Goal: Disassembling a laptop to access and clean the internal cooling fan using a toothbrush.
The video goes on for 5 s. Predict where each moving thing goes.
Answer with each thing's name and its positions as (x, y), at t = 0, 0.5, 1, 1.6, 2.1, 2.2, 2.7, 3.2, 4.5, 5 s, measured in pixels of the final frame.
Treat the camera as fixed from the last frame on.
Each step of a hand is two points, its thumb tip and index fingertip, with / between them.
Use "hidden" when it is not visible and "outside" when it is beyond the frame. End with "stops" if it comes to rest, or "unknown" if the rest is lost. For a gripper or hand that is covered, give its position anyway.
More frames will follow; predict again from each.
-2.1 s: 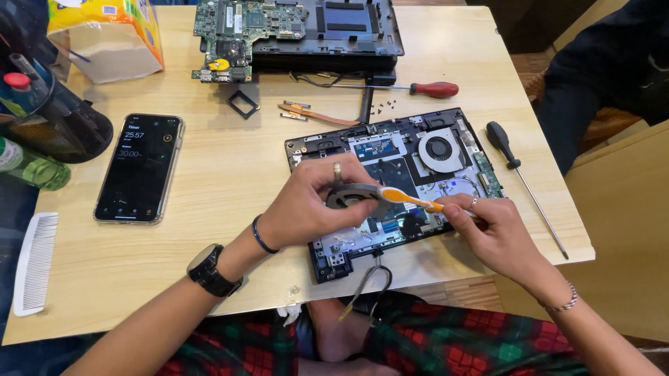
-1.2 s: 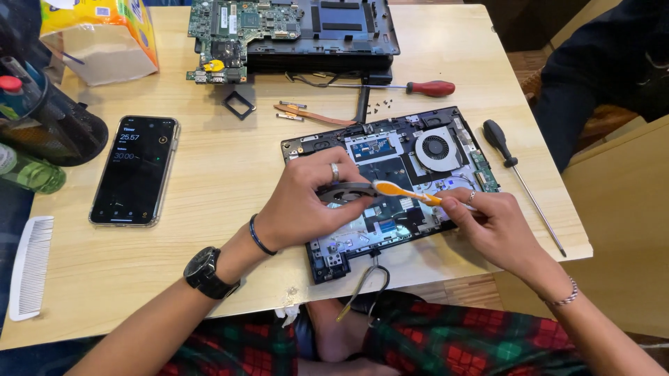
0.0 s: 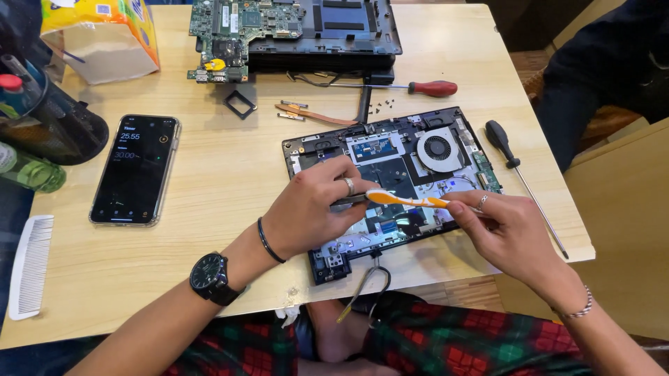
orange and white toothbrush: (432, 203) (435, 198) (432, 211) (428, 214) (416, 220) (422, 216) (458, 181) (441, 192) (436, 190) (432, 189)
gray laptop cooling fan: (351, 198) (350, 191) (359, 192) (357, 194) (361, 198) (363, 194) (376, 178) (370, 163) (362, 148) (374, 166)
left hand: (371, 203)/(381, 188) (363, 193)/(374, 177) (358, 199)/(374, 173) (352, 204)/(362, 176) (334, 216)/(362, 178) (332, 208)/(362, 178) (369, 187)/(342, 196) (359, 169)/(356, 183) (358, 162)/(362, 175) (369, 186)/(370, 199)
right hand: (454, 208)/(445, 204) (458, 206)/(448, 200) (454, 216)/(442, 209) (451, 217)/(441, 209) (439, 223)/(439, 210) (445, 220)/(448, 210) (483, 190)/(479, 187) (464, 201)/(460, 194) (457, 202)/(446, 201) (453, 203)/(441, 201)

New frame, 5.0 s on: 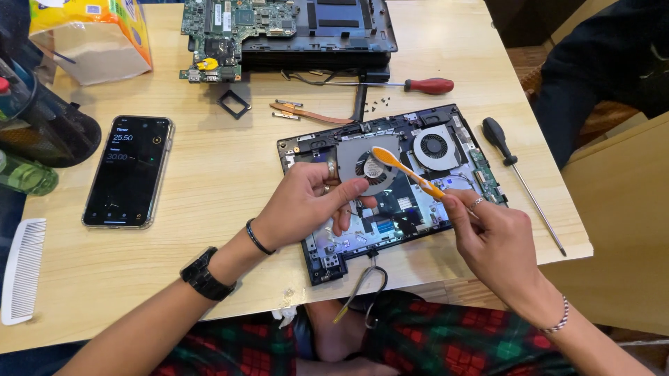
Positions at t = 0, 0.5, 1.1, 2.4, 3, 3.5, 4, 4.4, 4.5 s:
orange and white toothbrush: (429, 187) (429, 186) (419, 193) (452, 177) (446, 189) (434, 195) (441, 192) (438, 193) (446, 186)
gray laptop cooling fan: (369, 165) (366, 157) (353, 143) (372, 155) (373, 158) (375, 157) (377, 159) stops
left hand: (364, 185)/(366, 198) (363, 177)/(367, 188) (353, 162)/(360, 171) (361, 173)/(367, 197) (361, 174)/(365, 201) (363, 173)/(353, 199) (363, 176)/(362, 204) (365, 179)/(366, 202) (366, 180)/(364, 205)
right hand: (450, 201)/(438, 200) (450, 200)/(440, 199) (443, 207)/(433, 202) (478, 181)/(477, 175) (463, 199)/(464, 188) (457, 206)/(454, 195) (465, 203)/(458, 199) (463, 204)/(457, 198) (468, 198)/(462, 191)

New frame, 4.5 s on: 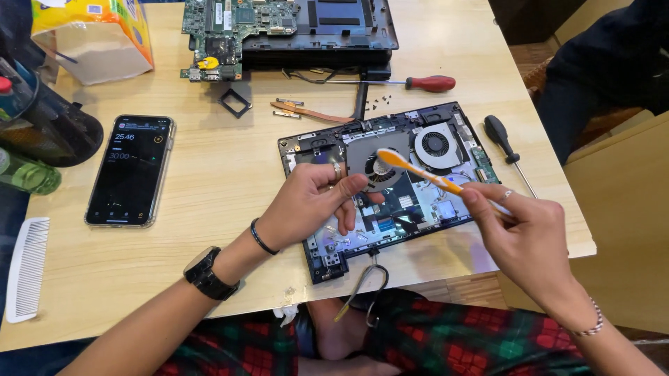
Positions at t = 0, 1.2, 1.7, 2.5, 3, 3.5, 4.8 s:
orange and white toothbrush: (445, 185) (443, 189) (446, 186) (434, 194) stops
left hand: (365, 179)/(363, 204) (365, 181)/(359, 207) (366, 181)/(363, 204) (367, 181)/(360, 209) (366, 178)/(362, 201) (365, 180)/(363, 201) (365, 181)/(374, 194)
right hand: (467, 197)/(462, 189) (464, 202)/(461, 198) (470, 199)/(466, 198) (457, 206)/(450, 208) (456, 208)/(450, 202) (458, 203)/(456, 202) (456, 205)/(456, 193)

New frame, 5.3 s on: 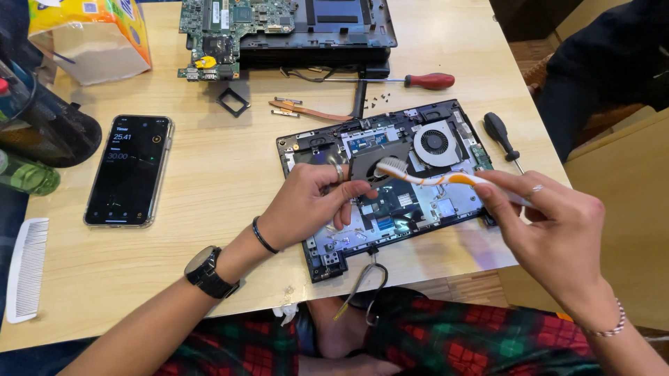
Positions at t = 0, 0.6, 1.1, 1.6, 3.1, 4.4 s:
orange and white toothbrush: (456, 179) (459, 176) (447, 185) (438, 197) (466, 140) (514, 131)
gray laptop cooling fan: (378, 164) (379, 165) (374, 154) (373, 157) (264, 109) (263, 179)
gray laptop cooling fan: (436, 144) (436, 144) (436, 144) (436, 144) (433, 138) (443, 159)
left hand: (367, 186)/(372, 200) (367, 184)/(372, 199) (356, 170)/(364, 190) (354, 168)/(353, 199) (252, 103)/(248, 136) (260, 167)/(246, 163)
right hand: (481, 187)/(480, 175) (486, 186)/(483, 175) (467, 198)/(465, 187) (460, 208)/(455, 196) (439, 166)/(466, 165) (470, 161)/(489, 174)

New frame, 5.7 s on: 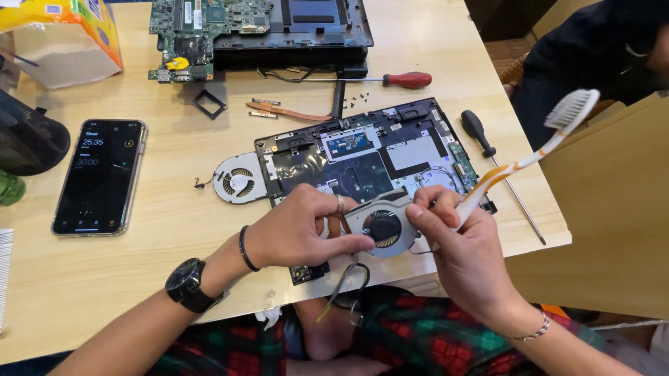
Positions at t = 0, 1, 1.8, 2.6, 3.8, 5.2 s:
orange and white toothbrush: (499, 174) (429, 179) (423, 182) (403, 204) (418, 194) (415, 203)
gray laptop cooling fan: (383, 226) (339, 168) (340, 164) (347, 170) (347, 165) (355, 170)
left hand: (373, 246)/(337, 241) (324, 158)/(336, 163) (323, 157)/(330, 165) (328, 165)/(333, 173) (327, 163)/(330, 173) (321, 173)/(346, 171)
right hand: (414, 210)/(452, 234) (441, 197)/(444, 178) (434, 199)/(434, 185) (417, 220)/(416, 202) (431, 213)/(430, 192) (431, 216)/(423, 202)

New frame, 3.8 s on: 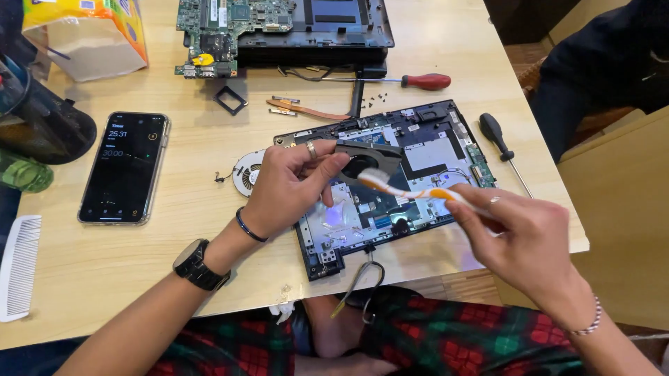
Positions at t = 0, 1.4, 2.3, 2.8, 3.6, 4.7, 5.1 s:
orange and white toothbrush: (435, 193) (431, 202) (436, 202) (456, 198) (423, 216) (446, 185) (447, 188)
gray laptop cooling fan: (365, 163) (373, 168) (379, 184) (374, 181) (395, 224) (349, 156) (341, 152)
left hand: (346, 160)/(347, 170) (339, 170)/(365, 169) (349, 179)/(368, 178) (339, 169)/(359, 172) (367, 208)/(386, 210) (330, 143)/(339, 158) (325, 139)/(335, 155)
right hand: (448, 213)/(448, 192) (448, 215)/(439, 202) (450, 211)/(439, 208) (467, 206)/(452, 203) (436, 221)/(423, 222) (460, 198)/(455, 189) (459, 201)/(454, 182)

